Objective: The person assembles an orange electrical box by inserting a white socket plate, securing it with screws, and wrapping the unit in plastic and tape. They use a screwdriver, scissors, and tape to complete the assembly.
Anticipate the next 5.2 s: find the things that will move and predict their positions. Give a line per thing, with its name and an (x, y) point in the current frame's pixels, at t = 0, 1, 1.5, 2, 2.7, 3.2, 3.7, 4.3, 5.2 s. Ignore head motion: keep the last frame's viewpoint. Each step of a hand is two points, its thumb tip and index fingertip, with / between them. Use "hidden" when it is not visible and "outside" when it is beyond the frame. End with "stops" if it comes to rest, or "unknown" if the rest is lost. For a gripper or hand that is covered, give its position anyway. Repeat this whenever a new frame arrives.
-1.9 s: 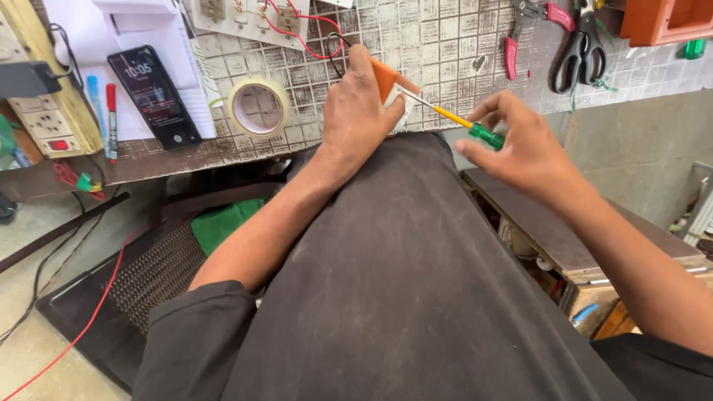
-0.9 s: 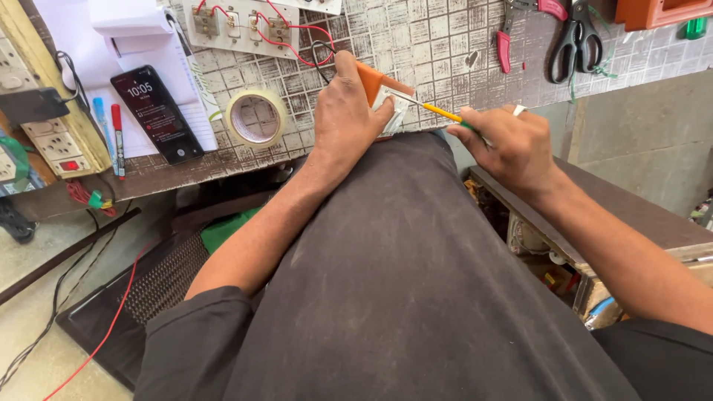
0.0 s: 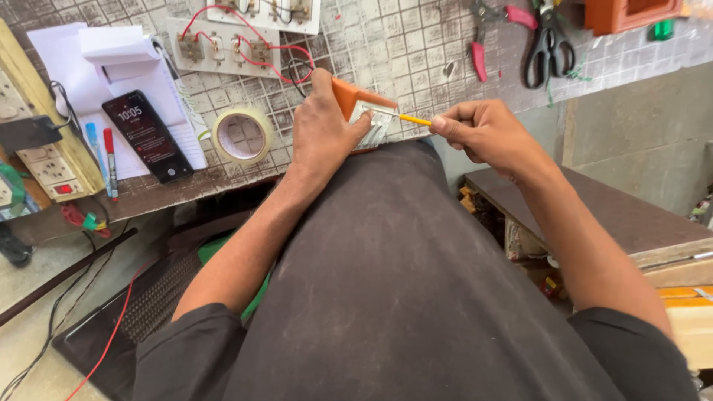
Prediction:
orange electrical box with white socket plate: (365, 111) (418, 75) (397, 82) (397, 82) (397, 82) (395, 79) (472, 74) (485, 31) (474, 26)
screwdriver with green handle and yellow shaft: (421, 121) (501, 30) stops
left hand: (369, 113)/(331, 86) (392, 27)/(380, 12) outside (352, 47)/(304, 18) (327, 47)/(315, 16) outside outside outside outside
right hand: (435, 122)/(439, 134) outside (436, 4)/outside outside/(357, 2) outside (370, 51)/outside (495, 85)/(473, 44) (518, 54)/(483, 17) (480, 55)/outside

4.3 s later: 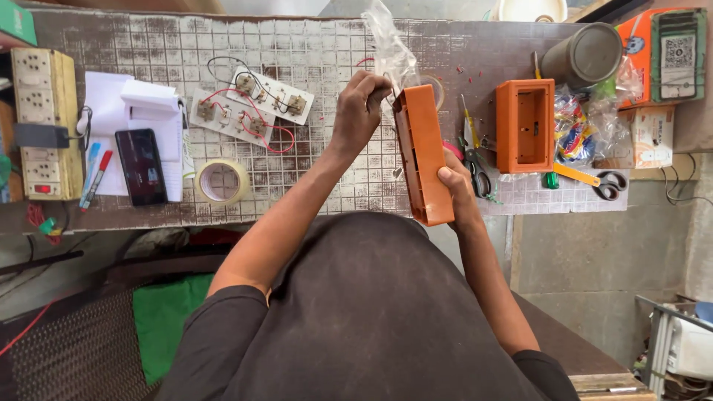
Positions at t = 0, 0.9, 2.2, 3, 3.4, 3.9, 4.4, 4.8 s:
orange electrical box with white socket plate: (424, 154) (418, 149) (386, 131) (353, 148) (358, 153) (369, 157) (356, 150) (369, 137)
clear plastic bag: (390, 50) (394, 42) (346, 35) (308, 72) (322, 77) (350, 83) (329, 82) (320, 77)
left hand: (388, 89)/(389, 87) (403, 94)/(401, 94) (331, 96)/(343, 75) (308, 113)/(340, 93) (303, 106)/(342, 96) (316, 107)/(363, 88) (330, 126)/(354, 101) (348, 103)/(319, 81)
right hand: (445, 171)/(426, 147) (421, 167)/(440, 121) (391, 174)/(417, 112) (357, 190)/(404, 122) (396, 148)/(400, 122) (416, 134)/(418, 133) (387, 229)/(421, 144) (417, 174)/(395, 150)

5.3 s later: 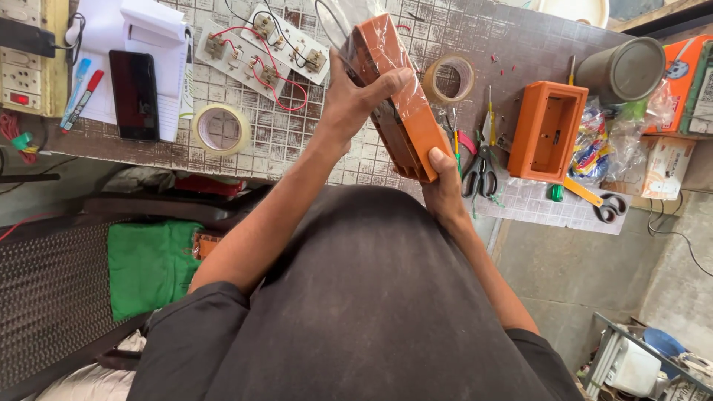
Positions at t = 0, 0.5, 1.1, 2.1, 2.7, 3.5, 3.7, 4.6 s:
orange electrical box with white socket plate: (398, 102) (427, 84) (442, 85) (350, 88) (335, 112) (318, 100) (318, 104) (345, 163)
clear plastic bag: (370, 45) (425, 39) (436, 54) (349, 77) (328, 106) (319, 98) (323, 106) (349, 167)
left hand: (401, 84)/(364, 47) (384, 94)/(379, 77) (395, 114)/(392, 109) (328, 96)/(375, 76) (299, 131)/(296, 76) (298, 113)/(345, 101) (306, 117)/(356, 100) (343, 176)/(343, 169)
right hand: (438, 153)/(419, 124) (487, 136)/(433, 118) (492, 136)/(412, 123) (362, 168)/(391, 105) (383, 184)/(400, 146) (365, 189)/(377, 152) (370, 181)/(369, 136) (368, 167)/(367, 157)

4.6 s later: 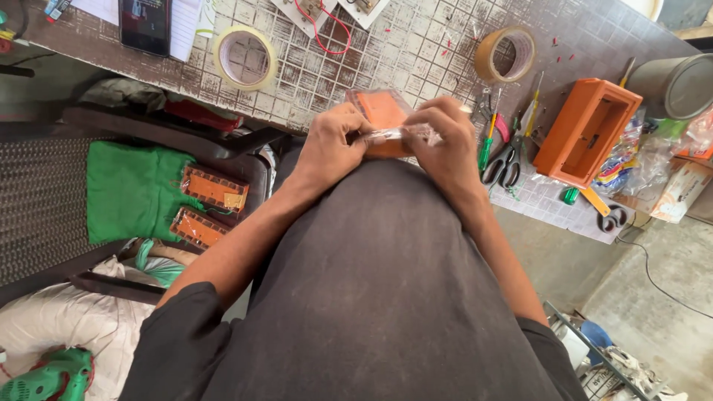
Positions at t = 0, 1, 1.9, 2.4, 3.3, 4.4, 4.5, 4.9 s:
orange electrical box with white socket plate: (381, 123) (407, 126) (399, 115) (396, 116) (396, 138) (404, 124) (404, 121) (400, 125)
clear plastic bag: (384, 128) (404, 121) (400, 111) (397, 113) (399, 133) (405, 120) (404, 117) (402, 124)
left hand: (375, 137)/(377, 129) (384, 154)/(376, 110) (375, 119)/(383, 104) (387, 109)/(384, 81) (389, 123)/(400, 116) (392, 140)/(409, 124) (396, 139)/(410, 125) (393, 144)/(401, 133)
right hand: (407, 132)/(410, 121) (446, 121)/(450, 115) (409, 135)/(427, 112) (425, 115)/(431, 106) (420, 134)/(420, 123) (414, 144)/(417, 131) (416, 140)/(420, 128) (408, 90)/(402, 57)

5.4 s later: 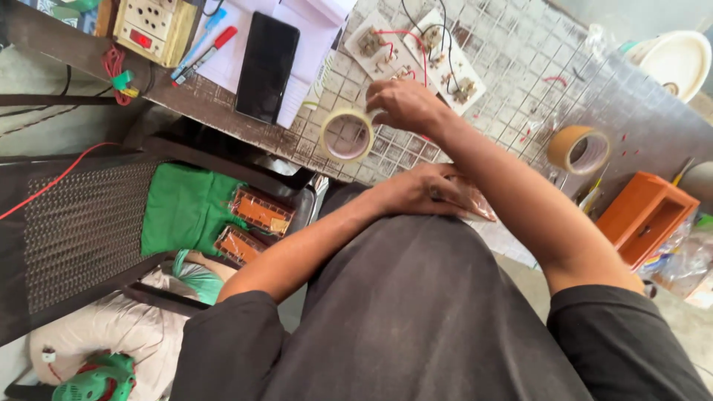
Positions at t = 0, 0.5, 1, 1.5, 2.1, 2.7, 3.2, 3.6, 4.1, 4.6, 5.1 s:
orange electrical box with white socket plate: (474, 200) (470, 179) (465, 190) (460, 194) (459, 196) (458, 199) (468, 194) (473, 195) (480, 223) (471, 247) (477, 253)
clear plastic bag: (474, 200) (470, 175) (465, 190) (460, 194) (459, 196) (458, 199) (468, 194) (473, 195) (480, 223) (471, 247) (477, 253)
roll of clear yellowish tape: (346, 135) (483, 67) (526, 138) (529, 153) (518, 159) (533, 185) (548, 166) (547, 164) (528, 189) (542, 224) (521, 210)
left hand: (461, 216)/(477, 208) (466, 188)/(474, 178) (469, 178)/(480, 165) (477, 170)/(481, 160) (481, 169)/(484, 155) (480, 174)/(483, 166) (483, 183)/(486, 167) (487, 190)/(471, 168) (485, 210)/(465, 186) (463, 247)/(465, 211) (463, 262)/(500, 221)
right hand: (372, 124)/(366, 116) (499, 105)/(496, 112) (514, 180)/(503, 176) (495, 182)/(487, 183) (488, 174)/(481, 182) (492, 215)/(524, 179) (546, 178)/(542, 145) (543, 171)/(539, 140) (493, 202)/(503, 184) (506, 233)/(500, 213) (495, 225)/(497, 211)

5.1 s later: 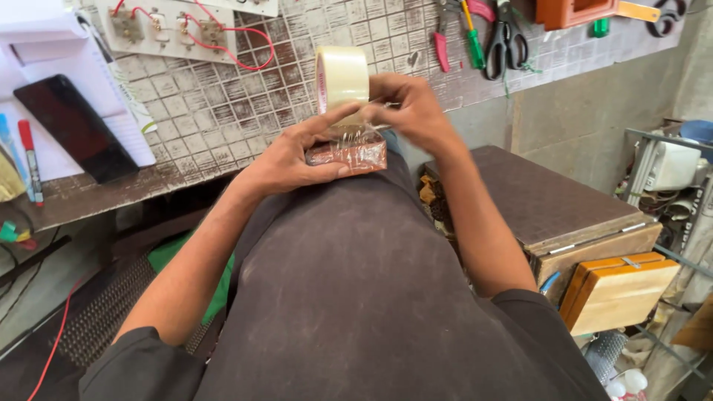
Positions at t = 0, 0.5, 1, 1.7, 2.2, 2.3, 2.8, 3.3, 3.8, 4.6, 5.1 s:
orange electrical box with white socket plate: (351, 154) (352, 159) (343, 157) (346, 158) (340, 158) (344, 157) (330, 149) (360, 67) (336, 109) (298, 88) (310, 81)
screwdriver with green handle and yellow shaft: (470, 25) (470, 25) (470, 25) (470, 25) (470, 25) (470, 25) (470, 25) (470, 25) (470, 25) (401, 81) (377, 99)
clear plastic bag: (351, 154) (352, 156) (343, 155) (345, 156) (340, 158) (344, 157) (330, 149) (359, 64) (336, 107) (297, 86) (309, 78)
roll of clear yellowish tape: (342, 80) (334, 82) (334, 82) (334, 82) (316, 89) (323, 89) (263, 87) (90, 162) stops
black-handled scissors: (505, 36) (504, 27) (446, 145) (406, 134) (437, 116) (424, 95) (374, 98) stops
left hand: (342, 173)/(353, 103) (343, 148)/(352, 126) (344, 150)/(350, 117) (345, 155)/(350, 123) (342, 140)/(347, 107) (347, 138)/(351, 110) (312, 117)/(302, 109) (253, 157)/(229, 125) (340, 144)/(306, 70) (316, 102)/(285, 69) (330, 99)/(285, 31)
right hand: (372, 107)/(368, 90) (499, 57)/(525, 27) (476, 172)/(442, 140) (430, 153)/(408, 131) (435, 136)/(429, 109) (424, 116)/(428, 84) (375, 181)/(343, 131) (427, 63)/(414, 52) (378, 88)/(355, 96) (409, 85)/(397, 84) (363, 99)/(343, 72)

